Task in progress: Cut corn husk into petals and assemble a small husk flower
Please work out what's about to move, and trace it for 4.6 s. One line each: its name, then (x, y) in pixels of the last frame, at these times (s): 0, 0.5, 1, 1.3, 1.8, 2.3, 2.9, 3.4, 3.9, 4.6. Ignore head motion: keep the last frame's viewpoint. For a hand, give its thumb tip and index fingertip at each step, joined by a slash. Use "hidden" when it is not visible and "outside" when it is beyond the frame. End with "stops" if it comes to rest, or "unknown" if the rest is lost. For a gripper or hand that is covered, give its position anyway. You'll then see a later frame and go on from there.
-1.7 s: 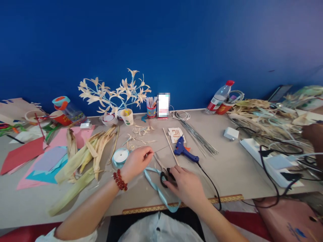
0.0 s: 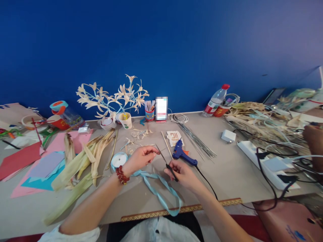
black-handled scissors: (168, 165) (167, 165) (165, 165) (164, 163) (162, 161) stops
thin floral wire: (160, 152) (161, 152) (160, 153) (161, 155) (158, 156) (156, 157) stops
left hand: (156, 154)/(159, 154) (156, 154)/(159, 155) (158, 154)/(157, 157) (159, 156)/(158, 160) (158, 156)/(156, 159) (157, 156)/(155, 158) stops
right hand: (164, 169)/(172, 173) (162, 169)/(170, 172) (160, 168)/(168, 173) (158, 166)/(166, 172) (157, 162)/(166, 172) (157, 165)/(164, 170) (158, 165)/(164, 171) (160, 166)/(164, 170) (157, 165)/(164, 172) (158, 166)/(164, 171)

